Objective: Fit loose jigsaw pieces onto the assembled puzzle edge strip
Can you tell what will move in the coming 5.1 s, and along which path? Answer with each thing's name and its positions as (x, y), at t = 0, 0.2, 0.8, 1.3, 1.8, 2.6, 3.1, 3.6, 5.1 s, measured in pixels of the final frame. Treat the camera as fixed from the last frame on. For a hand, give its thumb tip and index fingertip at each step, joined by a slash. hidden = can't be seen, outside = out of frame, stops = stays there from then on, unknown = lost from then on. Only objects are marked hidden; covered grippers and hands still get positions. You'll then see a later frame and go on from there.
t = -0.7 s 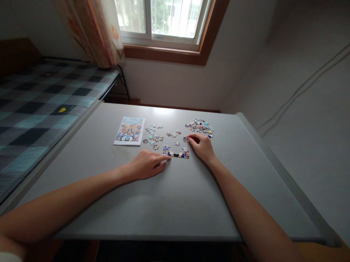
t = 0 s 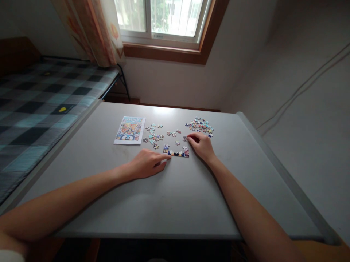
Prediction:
small multicolored jigsaw piece: (185, 138) (185, 138) (185, 139) (185, 136) (167, 140) (165, 141) (164, 141) (165, 142) (166, 144)
right hand: (189, 137)/(186, 139) (189, 138)/(186, 139) (189, 138)/(187, 139) (188, 135)/(187, 137) (170, 137)/(167, 140) (167, 138)/(165, 141) (166, 140)/(164, 142) (167, 142)/(164, 144) (168, 138)/(166, 140)

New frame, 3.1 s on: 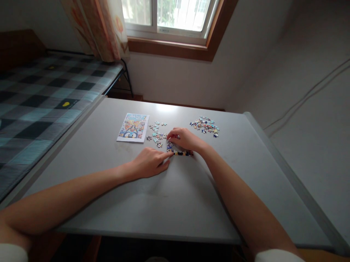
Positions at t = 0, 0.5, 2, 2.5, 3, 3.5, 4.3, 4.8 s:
left hand: (168, 161)/(173, 154) (168, 161)/(173, 154) (168, 161)/(174, 155) (169, 161)/(174, 155) (169, 161)/(174, 155) (166, 152)/(170, 142) (168, 154)/(173, 143) (168, 158)/(173, 152)
right hand: (170, 139)/(167, 141) (170, 141)/(168, 142) (172, 137)/(170, 139) (186, 134)/(184, 135) (189, 137)/(186, 137) stops

